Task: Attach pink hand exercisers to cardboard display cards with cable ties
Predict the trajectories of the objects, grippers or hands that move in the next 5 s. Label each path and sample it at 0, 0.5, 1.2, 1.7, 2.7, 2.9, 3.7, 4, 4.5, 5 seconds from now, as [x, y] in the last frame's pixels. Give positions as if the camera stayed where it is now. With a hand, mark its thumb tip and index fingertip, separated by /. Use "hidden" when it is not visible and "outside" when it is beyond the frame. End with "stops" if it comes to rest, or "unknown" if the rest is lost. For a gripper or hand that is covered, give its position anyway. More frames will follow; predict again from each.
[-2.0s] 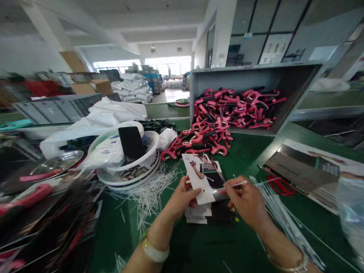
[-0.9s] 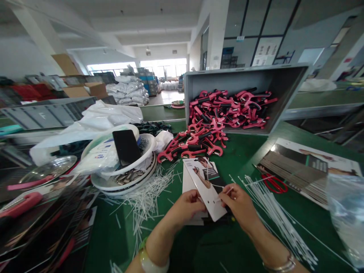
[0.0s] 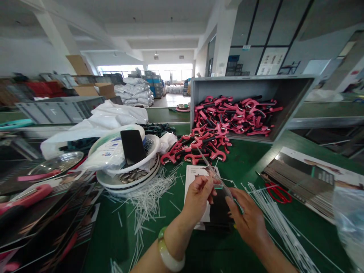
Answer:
printed cardboard display card: [219, 182] [217, 177] [209, 178] [197, 187] [205, 185] [206, 187] [205, 187] [206, 191] stops
white cable tie: [212, 182] [220, 188] [217, 189] [187, 196] [186, 189] [187, 189] [188, 191] [188, 192] hidden hidden
white cable tie: hidden hidden hidden [200, 184] [205, 186] [207, 187] [208, 186] hidden hidden hidden
pink and black hand exerciser: hidden hidden hidden hidden hidden hidden [213, 149] [207, 180] [205, 183] [204, 186]
left hand: [214, 179]/[215, 185] [226, 185]/[222, 189] [218, 184]/[212, 187] [194, 195]/[192, 198] [191, 192]/[188, 183] [192, 193]/[190, 184] [193, 193]/[190, 185] [194, 194]/[191, 186] [195, 201]/[192, 188] [194, 202]/[189, 189]
right hand: [228, 199]/[224, 189] [231, 193]/[226, 195] [223, 200]/[217, 189] [207, 207]/[201, 195] [214, 199]/[214, 203] [213, 171]/[214, 175] [219, 142]/[216, 150] [215, 175]/[214, 183] [214, 187]/[210, 177] [212, 200]/[207, 180]

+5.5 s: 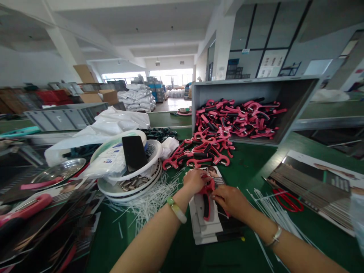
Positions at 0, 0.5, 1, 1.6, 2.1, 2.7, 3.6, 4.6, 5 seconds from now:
white cable tie: [213, 193] [211, 185] [212, 185] [213, 185] [213, 185] [212, 183] [207, 189] [210, 189] hidden
left hand: [210, 177]/[209, 175] [208, 183]/[211, 184] [208, 183]/[211, 184] [209, 183]/[212, 184] [208, 184]/[212, 184] [211, 185]/[213, 186] [206, 192]/[201, 186] [209, 186]/[204, 183] [203, 211]/[203, 200]
right hand: [214, 196]/[212, 198] [209, 186]/[211, 191] [210, 187]/[212, 191] [211, 188]/[212, 192] [211, 187]/[212, 192] [210, 188]/[210, 188] [211, 193]/[207, 195] [218, 200]/[216, 203] [225, 218]/[219, 214]

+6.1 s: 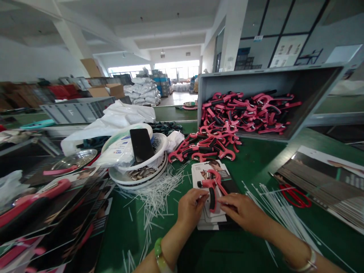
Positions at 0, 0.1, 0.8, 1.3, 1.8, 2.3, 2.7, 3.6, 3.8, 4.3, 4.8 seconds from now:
printed cardboard display card: [213, 190] [213, 190] [213, 190] [213, 190] [213, 190] [213, 190] [213, 190] [220, 190] [219, 192] [221, 195] [219, 192]
white cable tie: [209, 197] [210, 196] [212, 194] [212, 194] [215, 196] [215, 193] [215, 191] [217, 192] [206, 190] hidden hidden
red scissors: [293, 194] [293, 194] [293, 194] [293, 194] [293, 194] [293, 194] [293, 194] [293, 194] [293, 194] [286, 188] [289, 189]
left hand: [206, 195]/[209, 194] [207, 196]/[210, 195] [207, 196]/[211, 196] [208, 195]/[211, 195] [211, 196]/[214, 196] [213, 197]/[215, 195] [209, 199]/[206, 193] [206, 191]/[202, 191] [203, 190]/[199, 190] [202, 193]/[199, 192] [206, 193]/[202, 187]
right hand: [222, 204]/[215, 202] [222, 199]/[216, 199] [216, 195]/[214, 193] [216, 195]/[211, 196] [217, 197]/[214, 198] [220, 191]/[218, 196] [216, 187]/[212, 191] [217, 206]/[213, 211] [225, 208]/[223, 214] [287, 185]/[288, 189] [295, 190]/[292, 188]

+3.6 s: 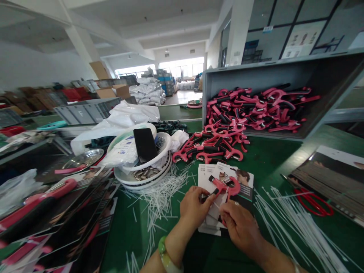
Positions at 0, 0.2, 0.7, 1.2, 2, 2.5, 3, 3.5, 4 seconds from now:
white cable tie: [222, 196] [211, 192] hidden hidden hidden hidden hidden hidden hidden
pink and black hand exerciser: [224, 191] [219, 189] [220, 190] [218, 187] [219, 185] [220, 184] [221, 185] [219, 186] [218, 187]
red scissors: [311, 201] [311, 201] [302, 192] [305, 193] [246, 200] [241, 198] [240, 199] [247, 204] [234, 198]
left hand: [211, 193]/[207, 194] [208, 193]/[203, 192] [207, 195]/[204, 194] [210, 195]/[206, 189] [215, 190]/[216, 197] [218, 188]/[216, 197] [219, 189]/[215, 197] [202, 187]/[198, 182] [208, 195]/[206, 193]
right hand: [223, 211]/[219, 216] [232, 213]/[229, 219] [303, 190]/[304, 194] [313, 195]/[308, 193] [252, 199]/[244, 190] [249, 195]/[239, 187] [244, 196]/[236, 190] [241, 217]/[245, 205] [229, 214]/[233, 203]

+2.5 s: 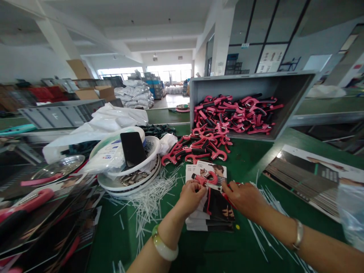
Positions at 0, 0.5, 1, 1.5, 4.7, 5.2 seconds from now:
printed cardboard display card: [210, 190] [211, 191] [209, 191] [208, 191] [85, 236] [85, 236]
pink and black hand exerciser: [206, 183] [208, 183] [206, 185] [205, 186] [74, 246] [74, 246]
red scissors: [225, 193] [224, 194] [229, 198] [218, 194] [284, 190] [284, 190]
printed cardboard display card: [190, 173] [190, 173] [190, 173] [190, 173] [212, 194] [208, 194]
left hand: [205, 187]/[204, 195] [206, 187]/[203, 195] [191, 187]/[187, 182] [196, 194]/[194, 192] [191, 198]/[182, 188] [191, 191]/[186, 191]
right hand: [231, 190]/[223, 184] [227, 192]/[221, 188] [224, 211]/[228, 200] [214, 208]/[218, 199] [247, 190]/[249, 196] [254, 176]/[250, 181]

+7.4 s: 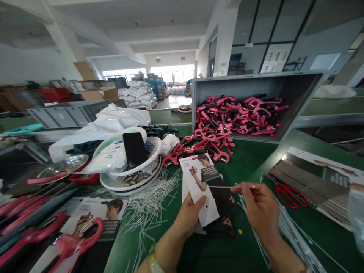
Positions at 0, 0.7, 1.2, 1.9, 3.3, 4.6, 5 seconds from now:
printed cardboard display card: [201, 190] [200, 183] [208, 194] [211, 198] hidden [196, 207] [216, 201]
white cable tie: [225, 187] [223, 188] [215, 197] [219, 202] hidden hidden hidden
right hand: [241, 184]/[244, 186] [234, 184]/[237, 188] [217, 196]/[220, 203] [229, 204]/[222, 203] [208, 185]/[203, 188] [202, 198]/[194, 192] unknown

